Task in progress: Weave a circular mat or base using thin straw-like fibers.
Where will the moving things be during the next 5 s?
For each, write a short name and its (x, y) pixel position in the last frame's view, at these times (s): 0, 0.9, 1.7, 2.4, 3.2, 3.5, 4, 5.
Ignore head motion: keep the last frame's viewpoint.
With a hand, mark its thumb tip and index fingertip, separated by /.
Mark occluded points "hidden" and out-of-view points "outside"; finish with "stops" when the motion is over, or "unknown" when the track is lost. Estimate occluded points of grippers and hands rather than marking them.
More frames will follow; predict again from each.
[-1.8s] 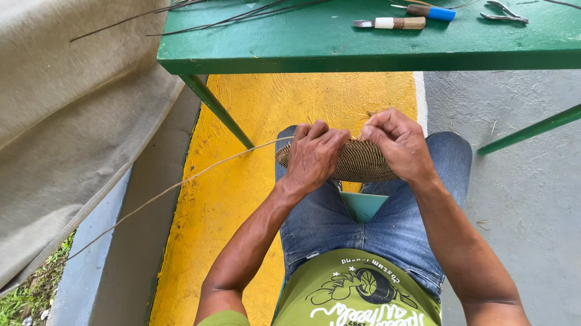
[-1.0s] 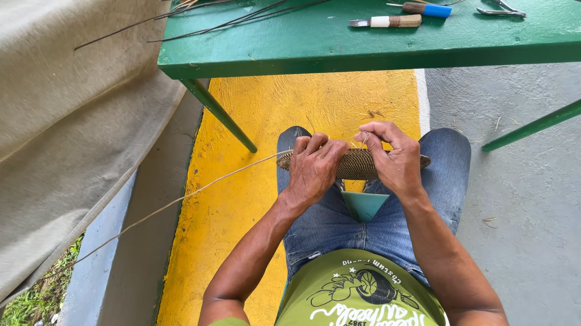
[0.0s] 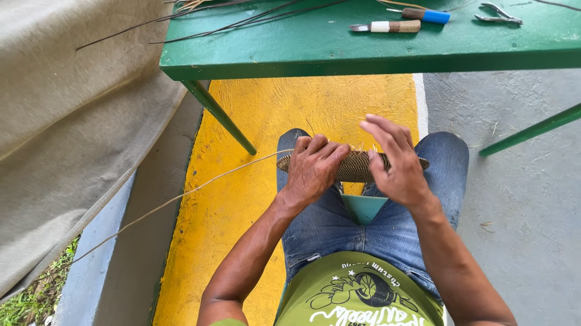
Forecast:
left hand: (341, 159)/(346, 150) (346, 157)/(347, 149) (352, 162)/(346, 156) (338, 165)/(351, 146) (339, 169)/(360, 150) (340, 168)/(358, 149) (342, 161)/(356, 138) (340, 167)/(346, 155)
right hand: (370, 153)/(364, 126) (356, 155)/(359, 152) (358, 143)/(353, 128) (357, 152)/(352, 144) (357, 159)/(355, 133) (358, 160)/(353, 125) (353, 156)/(355, 155) (358, 153)/(362, 149)

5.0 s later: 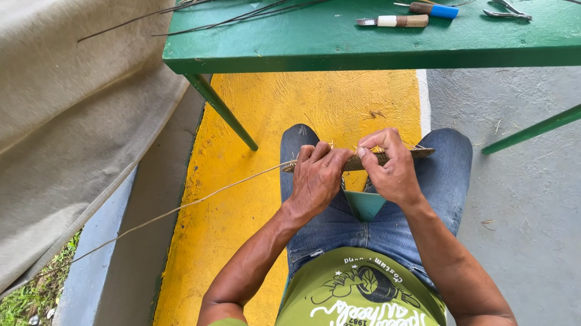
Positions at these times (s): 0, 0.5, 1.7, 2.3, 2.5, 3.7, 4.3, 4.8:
left hand: (343, 165)/(350, 153) (355, 165)/(350, 161) (344, 171)/(349, 156) (347, 171)/(353, 154) (345, 172)/(356, 150) (339, 150)/(345, 122) (343, 164)/(347, 142) (335, 186)/(321, 178)
right hand: (362, 151)/(366, 147) (357, 163)/(354, 143) (360, 166)/(355, 155) (363, 165)/(356, 158) (361, 163)/(355, 155) (348, 147)/(352, 146) (369, 165)/(375, 151) (364, 182)/(365, 173)

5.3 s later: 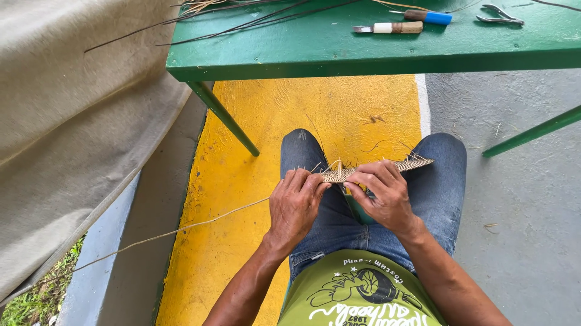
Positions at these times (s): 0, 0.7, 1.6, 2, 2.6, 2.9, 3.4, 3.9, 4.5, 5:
oval woven straw mat: (351, 175) (352, 172) (356, 165) (354, 163) stops
left hand: (329, 187)/(320, 181) (327, 190)/(318, 187) (340, 166)/(342, 157) (343, 163)/(343, 155) (346, 155)/(335, 153) (341, 156)/(333, 151) (344, 157)/(339, 150) (339, 157)/(343, 151) (340, 155)/(346, 145) (338, 155)/(344, 144)
right hand: (347, 185)/(351, 178) (363, 182)/(366, 169) (360, 164)/(362, 155) (355, 158)/(357, 151) (358, 156)/(354, 146) (351, 158)/(352, 150) (355, 151)/(353, 148) (351, 144)/(353, 144) (428, 17)/(424, 17) (426, 7)/outside

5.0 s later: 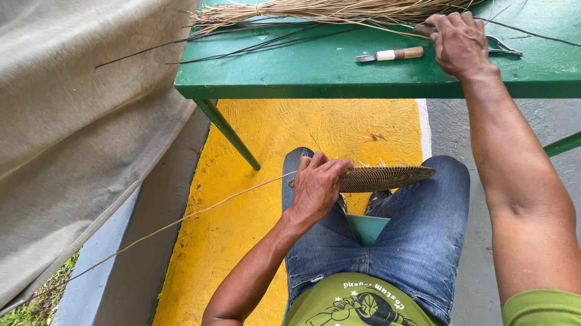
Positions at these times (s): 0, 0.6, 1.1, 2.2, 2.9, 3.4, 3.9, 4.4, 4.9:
oval woven straw mat: (361, 179) (364, 177) (366, 178) (368, 182) (362, 200) (355, 225) stops
blue-handled awl: (432, 34) (379, 209) (354, 210) (350, 218) (324, 242) (319, 254) (314, 264) (310, 272) (310, 272)
small knife with white-taped wooden handle: (390, 55) (390, 55) (390, 55) (390, 55) (390, 55) (396, 57) (396, 16) (381, 24) outside
left hand: (344, 175)/(351, 164) (350, 171)/(352, 163) (351, 174)/(353, 164) (351, 192)/(356, 180) (334, 219)/(336, 203) (317, 268)/(328, 259) (332, 266)/(330, 251) (341, 232)/(342, 224) (361, 203)/(362, 195)
right hand: (435, 34)/(433, 25) (378, 200)/(372, 186) (353, 199)/(347, 192) (350, 204)/(350, 198) (415, 104)/(410, 106) (390, 61)/(392, 50) (394, 16)/(392, 11) (379, 23)/(375, 18) (425, 2)/outside

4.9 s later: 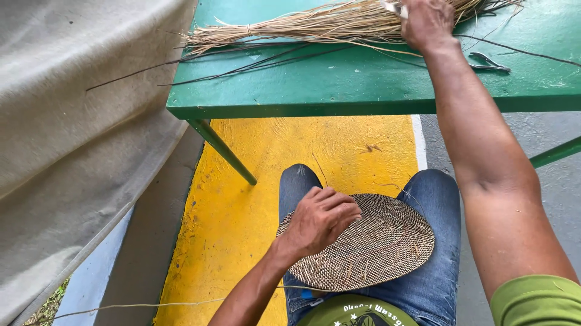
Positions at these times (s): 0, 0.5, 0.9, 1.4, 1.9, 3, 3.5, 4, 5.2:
small knife with white-taped wooden handle: (405, 11) (397, 96) (432, 68) (445, 63) (401, 137) (443, 255) (495, 307) (476, 230) (406, 210)
single thin straw strand: hidden hidden (377, 67) (382, 60) (347, 109) (369, 175) (398, 216) (365, 192) (368, 202)
left hand: (357, 221)/(358, 212) (334, 192)/(331, 185) (312, 108)/(310, 94) (316, 107)/(313, 96) (315, 105)/(311, 91) (374, 168)/(379, 169) (344, 131)/(350, 132) (369, 189)/(376, 193) (367, 207)/(367, 208)
right hand: (410, 17)/(409, 11) (388, 98)/(383, 89) (417, 55)/(415, 49) (429, 57)/(424, 53) (389, 122)/(389, 123) (412, 244)/(405, 245) (464, 292)/(466, 300) (484, 220)/(454, 199) (400, 204)/(383, 193)

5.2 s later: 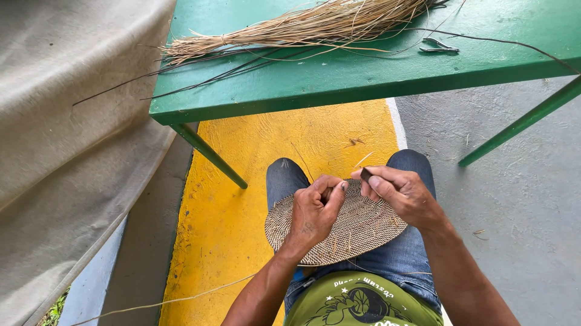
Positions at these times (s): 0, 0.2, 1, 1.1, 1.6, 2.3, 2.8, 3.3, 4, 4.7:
small knife with white-taped wooden handle: (374, 181) (364, 186) (376, 181) (377, 182) (367, 195) (427, 158) (371, 202) (381, 195) (369, 183) (378, 65)
single thin straw strand: (345, 183) (348, 190) (350, 195) (350, 195) (350, 197) (342, 201) (351, 217) (353, 219) (344, 202) (329, 205)
left hand: (344, 185)/(344, 187) (345, 191)/(348, 192) (348, 199)/(349, 199) (347, 200)/(348, 199) (348, 197)/(352, 205) (341, 206)/(348, 215) (348, 210)/(350, 224) (349, 213)/(353, 229) (344, 206)/(344, 216) (329, 207)/(332, 217)
right hand: (374, 180)/(358, 173) (366, 187)/(360, 169) (377, 182)/(375, 172) (379, 182)/(378, 172) (369, 200)/(356, 184) (436, 141)/(425, 145) (372, 201)/(366, 192) (385, 196)/(382, 188) (367, 189)/(361, 183) (361, 60)/(360, 65)

